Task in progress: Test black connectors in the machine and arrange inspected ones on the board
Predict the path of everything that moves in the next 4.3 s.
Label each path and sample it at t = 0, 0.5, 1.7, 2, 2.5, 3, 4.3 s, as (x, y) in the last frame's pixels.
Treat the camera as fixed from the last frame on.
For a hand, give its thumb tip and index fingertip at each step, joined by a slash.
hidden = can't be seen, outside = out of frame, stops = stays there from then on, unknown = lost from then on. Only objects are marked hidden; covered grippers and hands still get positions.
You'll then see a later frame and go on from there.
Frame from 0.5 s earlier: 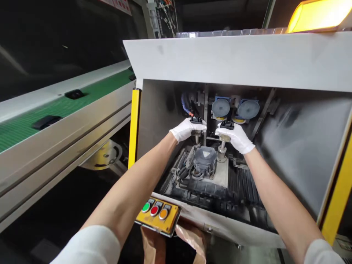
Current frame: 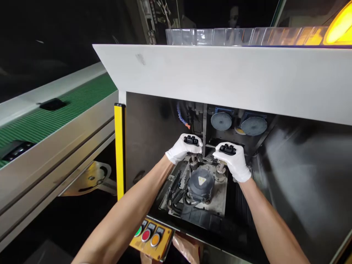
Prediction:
black plastic connector: hidden hidden hidden hidden hidden outside (243, 146)

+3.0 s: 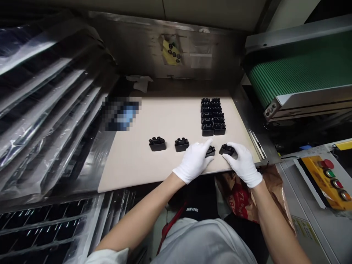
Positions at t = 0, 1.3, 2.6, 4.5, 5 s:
black plastic connector: (157, 144) (157, 144) (157, 144) (157, 144) (157, 172)
black plastic connector: (210, 151) outside outside hidden hidden
black plastic connector: (227, 150) hidden outside hidden hidden
left hand: (211, 157)/(210, 142) outside outside (159, 156)/(139, 142) (157, 172)/(154, 170)

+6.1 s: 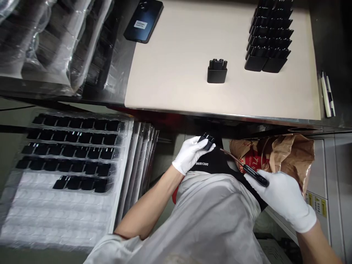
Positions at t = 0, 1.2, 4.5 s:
black plastic connector: (207, 141) (190, 153) hidden
black-handled scraper tool: (251, 172) (240, 170) (224, 153)
left hand: (211, 140)/(209, 141) (183, 152)/(195, 148) (149, 65)/(141, 14)
right hand: (246, 175)/(258, 181) (234, 175)/(245, 183) (221, 154)/(219, 150)

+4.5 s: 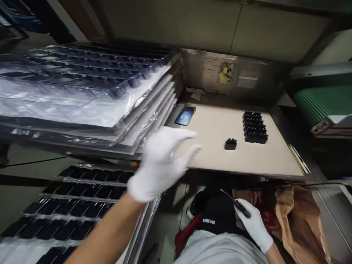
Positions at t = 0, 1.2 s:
black plastic connector: (230, 144) (193, 207)
black-handled scraper tool: (240, 207) (234, 220)
left hand: (212, 155)/(209, 136) (194, 210)/(196, 201)
right hand: (237, 208)/(234, 203) (233, 226)/(243, 231)

